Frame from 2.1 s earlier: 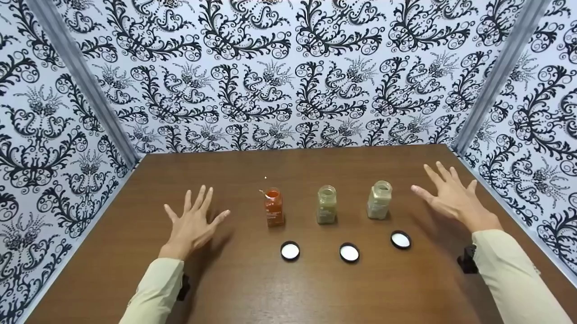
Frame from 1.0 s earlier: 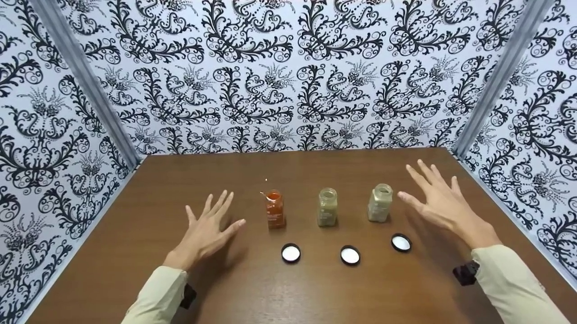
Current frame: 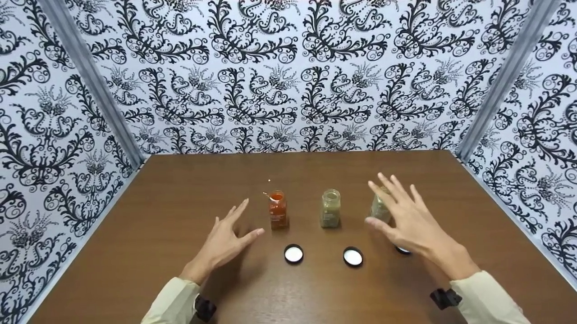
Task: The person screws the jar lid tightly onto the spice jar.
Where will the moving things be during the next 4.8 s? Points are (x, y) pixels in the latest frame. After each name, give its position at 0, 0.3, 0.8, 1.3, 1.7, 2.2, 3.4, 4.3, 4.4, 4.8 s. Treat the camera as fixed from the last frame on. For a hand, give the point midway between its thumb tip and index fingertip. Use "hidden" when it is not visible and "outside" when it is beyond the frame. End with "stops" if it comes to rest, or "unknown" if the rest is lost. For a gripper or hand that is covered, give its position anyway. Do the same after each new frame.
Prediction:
black jar lid with white liner: (294, 254) (294, 254) (294, 254) (294, 254) (294, 254) (293, 254) (284, 243) (275, 209) (272, 206) (274, 197)
left hand: (257, 217) (262, 219) (270, 217) (273, 216) (277, 212) stops
right hand: (370, 203) (351, 213) (318, 226) (299, 238) (294, 245) (287, 256) (280, 246) (270, 210) (270, 208) (274, 200)

